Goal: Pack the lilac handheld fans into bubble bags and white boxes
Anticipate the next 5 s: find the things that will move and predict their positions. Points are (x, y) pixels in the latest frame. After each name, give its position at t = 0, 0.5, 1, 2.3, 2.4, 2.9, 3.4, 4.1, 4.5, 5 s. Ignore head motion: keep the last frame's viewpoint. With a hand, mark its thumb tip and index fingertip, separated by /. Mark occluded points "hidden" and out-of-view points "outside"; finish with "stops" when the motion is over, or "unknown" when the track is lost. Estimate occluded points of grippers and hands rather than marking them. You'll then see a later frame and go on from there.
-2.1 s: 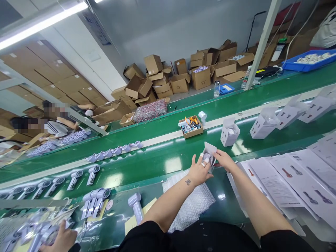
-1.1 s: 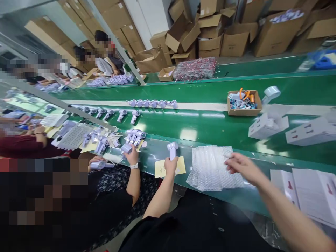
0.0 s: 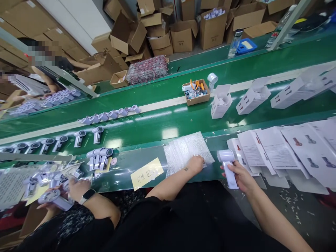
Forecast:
lilac handheld fan: (228, 167) (217, 171) (213, 171) (220, 165) (220, 167) (212, 165) (191, 145) (220, 140) hidden hidden
clear bubble bag: (195, 150) (198, 146) (201, 138) (217, 165) (218, 167) (213, 166) (191, 143) (221, 135) hidden hidden
white product box: hidden hidden hidden hidden hidden outside (257, 135) (216, 144) (221, 137) (217, 127)
left hand: (204, 162)/(204, 164) (202, 154)/(204, 155) (200, 159)/(204, 159) (208, 161)/(205, 158) (205, 168)/(206, 150) (204, 152)/(202, 153) (178, 138)/(179, 134) (220, 143)/(215, 138) (229, 147)/(228, 144) (199, 154)/(198, 151)
right hand: (227, 166)/(227, 160) (212, 166)/(212, 160) (209, 164)/(212, 156) (234, 164)/(236, 172) (233, 165)/(233, 170) outside (290, 139)/(291, 133) (220, 137)/(217, 136) (226, 140)/(223, 137) (219, 122)/(221, 126)

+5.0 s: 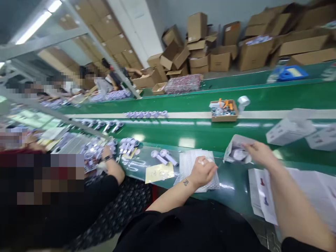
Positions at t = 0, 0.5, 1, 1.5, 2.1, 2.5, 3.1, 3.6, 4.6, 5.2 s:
white product box: (239, 150) (242, 140) (246, 129) stops
lilac handheld fan: (168, 157) (164, 155) (211, 166) (222, 196) (220, 195) (221, 195) (227, 194) (231, 192) (197, 160) (222, 160)
clear bubble bag: (204, 167) (204, 167) (204, 167) (211, 167) (213, 164) (219, 168) (229, 191) (228, 189) (196, 155) (217, 151)
left hand: (213, 168)/(212, 166) (174, 159)/(169, 160) (206, 182)/(205, 183) (210, 180)/(211, 181) (208, 179)/(213, 180) (213, 179)/(214, 180) (218, 186)/(221, 184) (229, 189)/(228, 181) (184, 146)/(187, 151) (216, 148)/(209, 144)

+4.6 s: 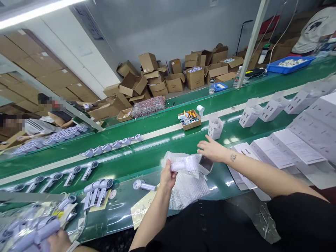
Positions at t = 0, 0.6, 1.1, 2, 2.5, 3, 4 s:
lilac handheld fan: (184, 165) (200, 154) (207, 149) hidden hidden hidden hidden
clear bubble bag: (182, 164) (197, 151) (207, 145) hidden hidden hidden hidden
white product box: (206, 164) (204, 160) (205, 158) (193, 132) (199, 129) stops
lilac handheld fan: (144, 185) (144, 185) (144, 185) (142, 186) (204, 166) (215, 189) (214, 186)
clear bubble bag: hidden hidden hidden (184, 175) (184, 175) (190, 167) (203, 157)
left hand: (168, 158)/(172, 162) (195, 148)/(189, 147) (205, 148)/(200, 148) (152, 183)/(148, 188) (204, 190)/(201, 189) (189, 170)/(189, 170) (199, 178)/(200, 177)
right hand: (206, 154)/(204, 152) (206, 168)/(208, 156) (204, 167)/(203, 157) (193, 134)/(193, 129) (200, 164)/(199, 164) (210, 184)/(209, 179) (210, 178)/(214, 176)

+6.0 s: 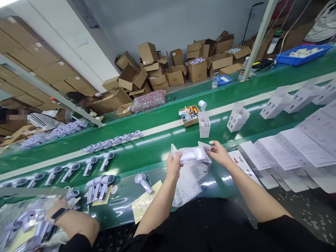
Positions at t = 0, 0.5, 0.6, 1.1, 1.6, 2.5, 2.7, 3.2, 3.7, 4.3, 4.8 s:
lilac handheld fan: (191, 155) (198, 153) (211, 156) hidden hidden hidden hidden hidden hidden hidden hidden
clear bubble bag: (189, 155) (197, 150) (212, 154) hidden hidden hidden hidden hidden hidden hidden hidden
white product box: (206, 155) (205, 157) (210, 160) (206, 157) (187, 136) (181, 132) stops
lilac handheld fan: (143, 183) (143, 183) (143, 183) (143, 183) (142, 181) (211, 173) (211, 187) (211, 193) (215, 193) (215, 188) (218, 184)
clear bubble bag: hidden hidden hidden (182, 167) (182, 167) (184, 167) (186, 166) (194, 164) (202, 166) (207, 174) (215, 183)
left hand: (183, 152)/(181, 154) (196, 152)/(193, 148) (205, 158)/(203, 153) (211, 174)/(208, 161) (148, 182)/(143, 186) (196, 184)/(196, 182) (194, 179)/(196, 180) (198, 179)/(200, 180) (202, 182)/(204, 180) (206, 180)/(207, 178) (204, 196)/(209, 167)
right hand: (207, 153)/(206, 147) (209, 156)/(206, 153) (208, 157)/(205, 155) (212, 166)/(208, 151) (191, 145)/(190, 135) (210, 167)/(211, 166) (208, 182)/(209, 177) (206, 185)/(208, 181) (211, 182)/(218, 182) (219, 181)/(224, 185) (225, 182)/(229, 185)

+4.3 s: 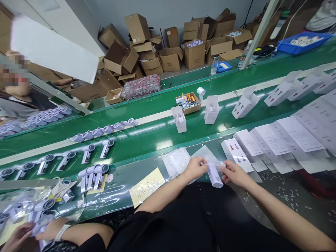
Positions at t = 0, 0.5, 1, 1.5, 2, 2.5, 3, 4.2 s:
lilac handheld fan: (214, 174) (228, 171) (218, 167) (210, 165) (208, 161) hidden hidden hidden
clear bubble bag: (208, 161) (222, 170) (213, 164) (205, 159) (208, 154) hidden hidden hidden
white product box: (236, 155) (236, 155) (237, 154) (219, 157) (210, 157) (204, 156) (210, 142) (182, 119)
white product box: hidden hidden hidden hidden hidden hidden (253, 142) (230, 152)
left hand: (205, 166)/(206, 164) (207, 182)/(211, 154) (202, 152)/(198, 153) (189, 145)/(187, 144) (204, 158)/(203, 152) (207, 176)/(205, 162) (206, 155)/(206, 147) (207, 130)/(199, 125)
right hand: (218, 167)/(222, 170) (228, 168)/(230, 170) (257, 172)/(258, 174) (218, 155)/(217, 150) (206, 157)/(203, 153) (219, 159)/(217, 153) (265, 162)/(251, 153) (233, 165)/(231, 159)

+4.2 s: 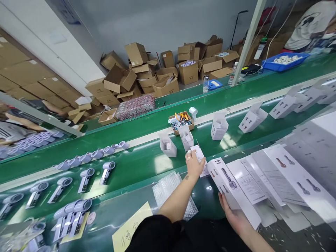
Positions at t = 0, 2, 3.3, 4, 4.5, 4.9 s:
white product box: (200, 160) (203, 180) (188, 178) (190, 181) (190, 169) (188, 174)
white product box: (227, 183) (228, 187) (223, 199) (218, 200) (207, 169) (208, 174)
left hand: (200, 157)/(192, 150) (178, 221)/(179, 222) (222, 222)/(225, 204) (198, 203)/(199, 191) (193, 183)/(192, 184) (191, 192)/(191, 184)
right hand: (233, 200)/(229, 192) (202, 199)/(214, 189) (233, 236)/(235, 232) (212, 209)/(230, 191) (205, 182)/(219, 165) (301, 208)/(313, 194)

